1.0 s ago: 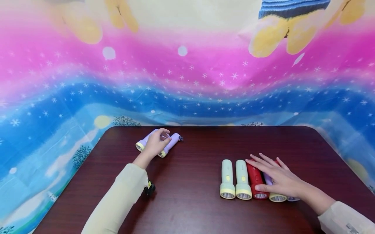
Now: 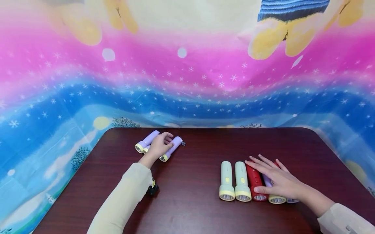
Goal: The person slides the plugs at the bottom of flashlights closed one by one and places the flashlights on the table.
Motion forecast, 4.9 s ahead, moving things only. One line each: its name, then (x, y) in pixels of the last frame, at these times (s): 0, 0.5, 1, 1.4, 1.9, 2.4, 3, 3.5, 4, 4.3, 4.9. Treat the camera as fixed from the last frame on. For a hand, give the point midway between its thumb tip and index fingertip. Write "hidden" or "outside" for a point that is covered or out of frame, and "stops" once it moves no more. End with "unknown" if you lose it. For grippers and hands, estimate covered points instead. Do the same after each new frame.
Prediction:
purple flashlight with yellow rim: (171, 149) (172, 150) (172, 152) (171, 152) (168, 150) (167, 149) (172, 148) (176, 146) (180, 145) (183, 146) (189, 145)
left hand: (175, 140) (176, 142) (177, 146) (177, 145) (171, 142) (169, 141) (174, 139) (179, 137) (182, 136) (184, 136) (191, 136)

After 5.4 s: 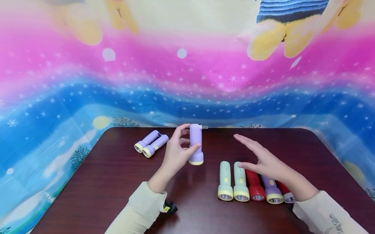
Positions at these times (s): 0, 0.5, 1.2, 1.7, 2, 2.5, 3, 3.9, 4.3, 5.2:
purple flashlight with yellow rim: (196, 144) (202, 148) (208, 151) (210, 152) (210, 153) (209, 153) (209, 154) (209, 157) (207, 156) (198, 155)
left hand: (197, 135) (204, 138) (210, 141) (211, 142) (210, 142) (210, 143) (210, 143) (210, 145) (209, 145) (201, 143)
right hand: (239, 151) (224, 145) (215, 146) (215, 145) (215, 145) (213, 146) (213, 146) (210, 149) (208, 149) (220, 146)

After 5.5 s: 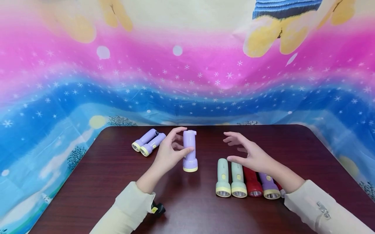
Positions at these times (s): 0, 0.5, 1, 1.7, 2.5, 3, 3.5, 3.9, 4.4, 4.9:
purple flashlight with yellow rim: (190, 151) (184, 153) (188, 160) (196, 169) (204, 172) (207, 175) stops
left hand: (192, 139) (186, 142) (191, 149) (201, 158) (211, 162) (214, 166) (216, 166) (216, 165) (204, 158) (180, 147)
right hand: (228, 146) (245, 153) (251, 164) (245, 175) (243, 179) stops

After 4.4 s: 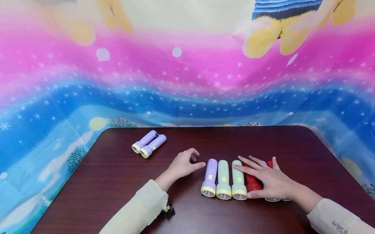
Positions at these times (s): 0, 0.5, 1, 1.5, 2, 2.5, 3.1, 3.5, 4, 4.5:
purple flashlight with yellow rim: (153, 146) (153, 146) (153, 146) (153, 146) (156, 147) (157, 149) (157, 149) (159, 147) (162, 146) (164, 144)
left hand: (204, 160) (180, 148) (159, 137) (155, 140) (159, 144) (160, 146) (159, 146) (160, 145) (165, 143) (167, 142)
right hand: (243, 181) (243, 181) (243, 181) (244, 181) (249, 178) stops

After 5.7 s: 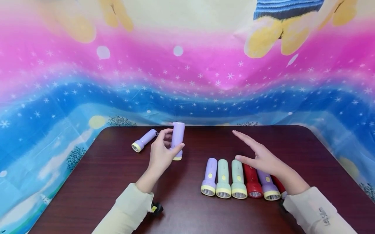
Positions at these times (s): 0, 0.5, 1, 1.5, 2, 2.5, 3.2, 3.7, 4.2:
purple flashlight with yellow rim: (177, 141) (186, 145) (196, 147) (202, 149) (204, 150) (205, 152) (208, 153) stops
left hand: (180, 138) (190, 141) (199, 143) (205, 146) (207, 146) (209, 148) (211, 149) stops
right hand: (238, 145) (226, 139) (215, 134) (209, 135) (208, 135) (209, 138) (210, 139) stops

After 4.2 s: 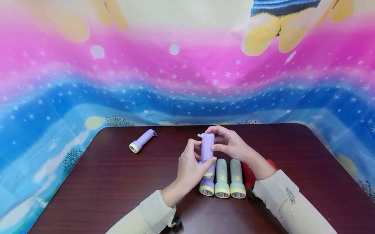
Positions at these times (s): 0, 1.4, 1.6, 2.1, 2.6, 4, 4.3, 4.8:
purple flashlight with yellow rim: (207, 154) (205, 153) (205, 154) (203, 158) (196, 161) (190, 170) (192, 172) (194, 171)
left hand: (210, 151) (208, 151) (208, 152) (206, 156) (198, 160) (193, 167) (194, 168) (197, 168)
right hand: (210, 140) (209, 140) (209, 141) (209, 141) (223, 144) (253, 172) (252, 174) (250, 175)

